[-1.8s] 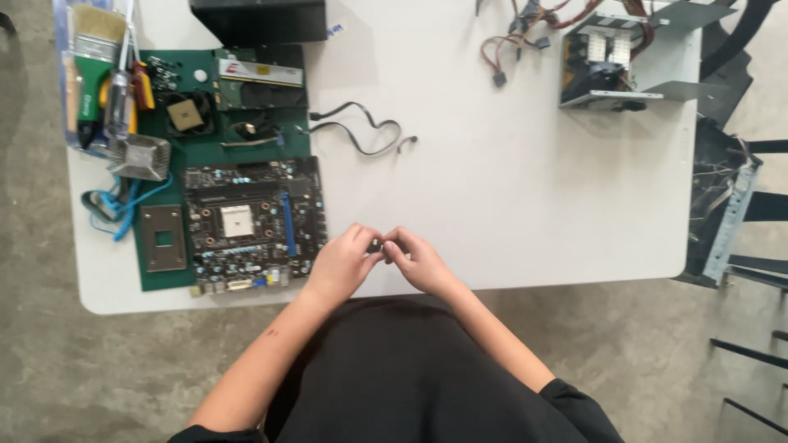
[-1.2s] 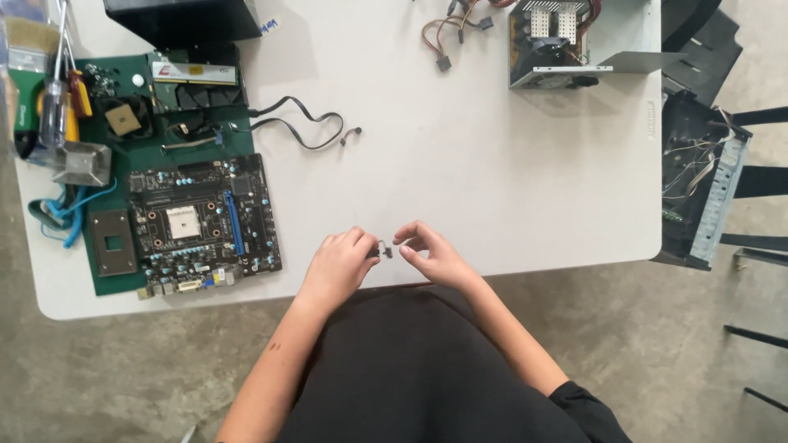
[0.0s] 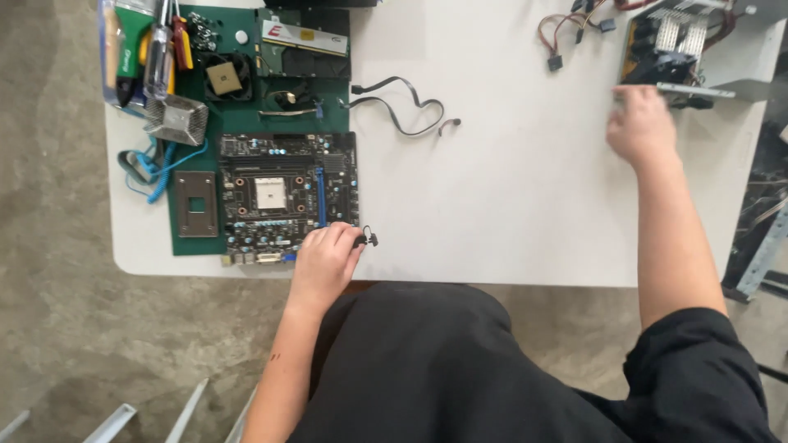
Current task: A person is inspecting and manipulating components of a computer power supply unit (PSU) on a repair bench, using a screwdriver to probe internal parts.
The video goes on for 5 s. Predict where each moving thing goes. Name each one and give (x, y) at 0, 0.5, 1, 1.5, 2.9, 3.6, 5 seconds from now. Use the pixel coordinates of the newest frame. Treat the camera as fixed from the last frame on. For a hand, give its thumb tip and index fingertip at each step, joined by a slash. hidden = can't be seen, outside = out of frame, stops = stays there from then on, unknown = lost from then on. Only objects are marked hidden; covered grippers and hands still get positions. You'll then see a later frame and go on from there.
small black switch with short wires: (366, 239) (458, 248) (514, 210) (459, 205) (478, 186) stops
open power supply unit with cables: (675, 55) (628, 112) (564, 200) (563, 204) (581, 205) (590, 206) (588, 214)
black cooling fan: (669, 68) (626, 134) (553, 219) (543, 222) (547, 222) (554, 232) (567, 236)
left hand: (360, 246)/(358, 235) (455, 255)/(459, 241) (513, 216)/(524, 204) (466, 208)/(465, 202) (554, 227)/(551, 202) (561, 229)/(555, 219) (583, 261)/(586, 265)
right hand: (617, 114)/(615, 92) (593, 164)/(620, 141) (565, 260)/(574, 224) (750, 112)/outside (590, 241)/(587, 227) (600, 229)/(586, 224) (571, 263)/(587, 226)

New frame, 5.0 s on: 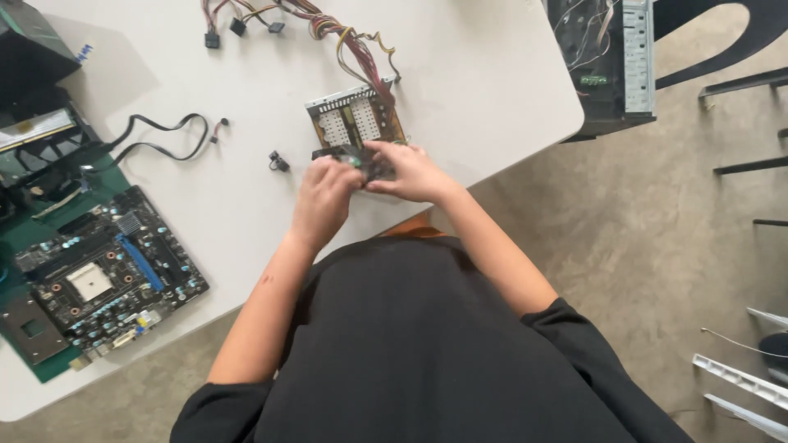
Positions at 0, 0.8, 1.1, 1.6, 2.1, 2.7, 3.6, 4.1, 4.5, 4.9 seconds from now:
open power supply unit with cables: (355, 132) (355, 132) (355, 132) (362, 142) (363, 140) (371, 137) (369, 149) (367, 130) stops
black cooling fan: (353, 164) (353, 158) (356, 165) (353, 180) (369, 173) (356, 150) (375, 185) (360, 155) stops
left hand: (360, 180)/(362, 182) (323, 171)/(316, 139) (337, 183)/(337, 158) (344, 183)/(347, 171) (363, 179)/(364, 168) (328, 142)/(350, 133) (363, 184)/(376, 175) (320, 152)/(352, 145) (331, 155)/(355, 144) (334, 158)/(359, 151)
right hand: (367, 187)/(364, 143) (377, 159)/(380, 144) (383, 163)/(375, 151) (403, 181)/(402, 169) (402, 178)/(403, 168) (401, 150)/(406, 147) (403, 188)/(404, 181) (395, 151)/(400, 146) (395, 151)/(401, 148) (397, 156)/(403, 153)

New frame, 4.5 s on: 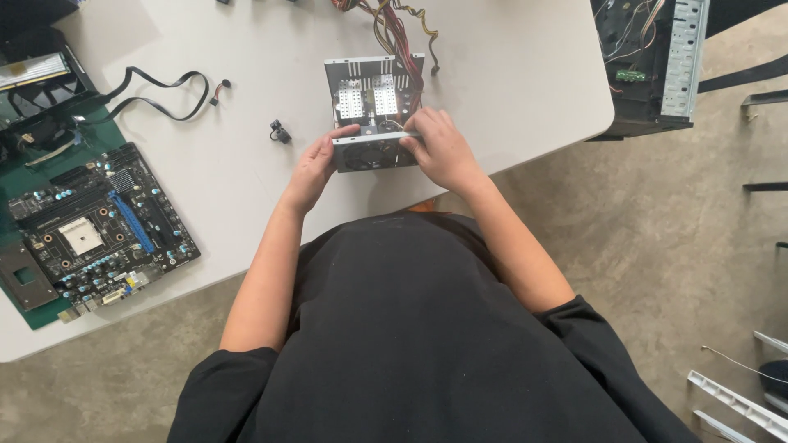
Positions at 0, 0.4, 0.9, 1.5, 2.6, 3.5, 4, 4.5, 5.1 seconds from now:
open power supply unit with cables: (373, 112) (375, 113) (374, 115) (374, 119) (367, 130) (357, 140) stops
black cooling fan: (366, 139) (368, 140) (380, 152) (377, 161) (371, 170) (360, 176) stops
long screwdriver with dark translucent handle: hidden hidden hidden hidden hidden outside (173, 173) (227, 173) (229, 176)
left hand: (330, 136)/(358, 126) (334, 139)/(362, 134) (365, 149)/(378, 144) (363, 157)/(369, 155) (200, 223)/(199, 208) outside (211, 245)/(214, 228) outside outside
right hand: (401, 138)/(408, 134) (403, 142)/(410, 140) (404, 158)/(410, 151) (402, 168)/(395, 153) (397, 174)/(391, 148) (306, 247)/(285, 235) (165, 202)/(171, 179) (224, 200)/(225, 179) (224, 201)/(225, 182)

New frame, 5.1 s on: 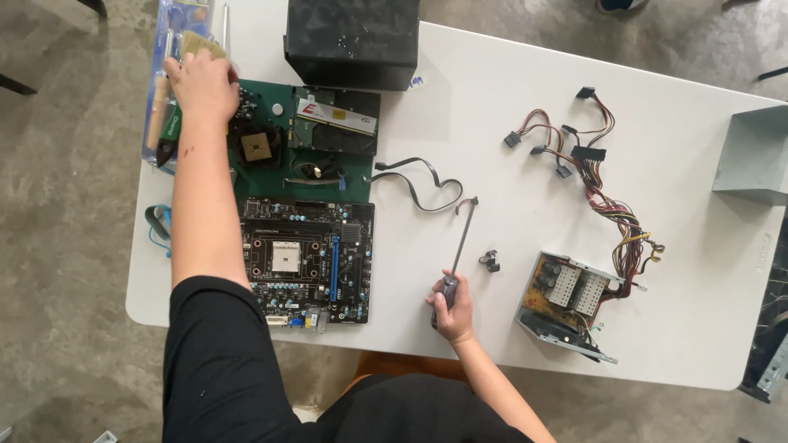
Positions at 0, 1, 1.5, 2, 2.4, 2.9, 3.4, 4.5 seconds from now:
long screwdriver with dark translucent handle: (453, 272) (452, 271) (450, 271) (450, 270) (449, 269) (450, 270) (443, 273) (503, 416)
left hand: (234, 82)/(234, 83) (240, 103)/(238, 97) (228, 99)/(232, 102) (239, 104)/(238, 105) (230, 91)/(225, 86) (234, 82)/(233, 83) (337, 285)/(342, 289) (431, 370)/(440, 372)
right hand: (439, 291)/(443, 272) (439, 289)/(442, 270) (437, 289)/(440, 271) (436, 289)/(439, 271) (435, 289)/(439, 270) (436, 289)/(439, 269) (431, 298)/(436, 275) (522, 442)/(512, 426)

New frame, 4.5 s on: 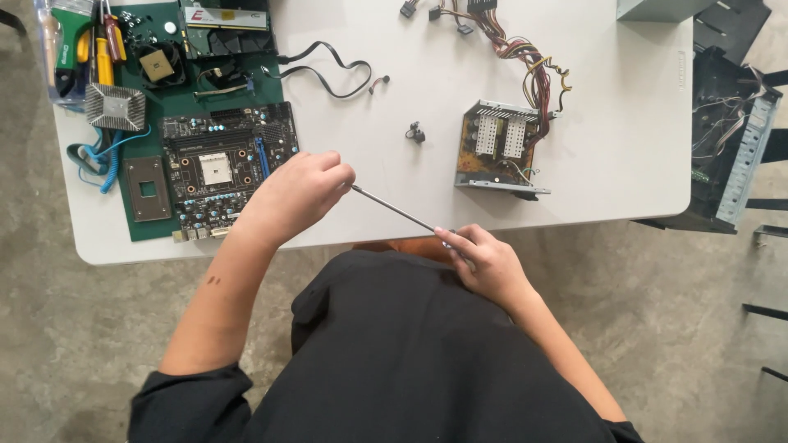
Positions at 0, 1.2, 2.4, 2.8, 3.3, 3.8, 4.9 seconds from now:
open power supply unit with cables: (499, 148) (499, 148) (499, 148) (499, 148) (497, 147) (513, 130) (504, 139)
black cooling fan: (489, 180) (489, 180) (489, 180) (489, 180) (490, 177) (505, 143) (493, 168)
long screwdriver with dark translucent handle: (431, 230) (461, 238) (459, 240) (504, 239) (497, 268) (502, 236) (483, 254)
left hand: (341, 186)/(347, 182) (376, 180)/(375, 183) (384, 197)/(387, 189) (435, 186)/(442, 147) (476, 182)/(476, 175) (489, 133)/(485, 139) (480, 161)/(480, 163)
right hand: (455, 251)/(438, 233) (481, 257)/(470, 245) (481, 257)/(470, 244) (493, 268)/(511, 242) (490, 300)/(504, 271) (494, 274)/(505, 245) (476, 287)/(487, 257)

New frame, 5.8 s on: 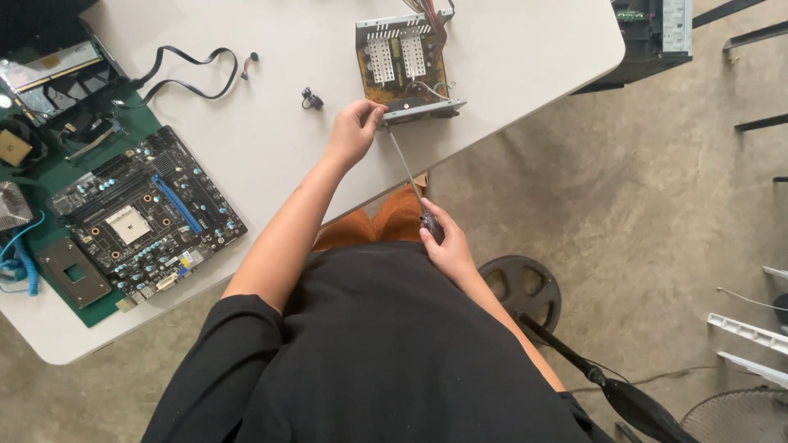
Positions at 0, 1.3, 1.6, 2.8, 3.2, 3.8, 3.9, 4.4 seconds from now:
long screwdriver with dark translucent handle: (417, 197) (412, 206) (411, 205) (414, 206) (415, 211) (408, 221) (402, 218) (410, 208)
left hand: (381, 108)/(387, 110) (384, 108)/(387, 113) (382, 109)/(385, 114) (381, 113)/(386, 116) (364, 117)/(371, 113) (317, 150)/(327, 146) (319, 142)/(322, 138) (323, 143)/(325, 144)
right hand: (422, 230)/(422, 196) (424, 216)/(404, 221) (416, 225)/(411, 227) (417, 226)/(417, 222) (417, 236)/(413, 229) (417, 251)/(421, 231) (414, 247)/(418, 228) (421, 237)/(427, 216)

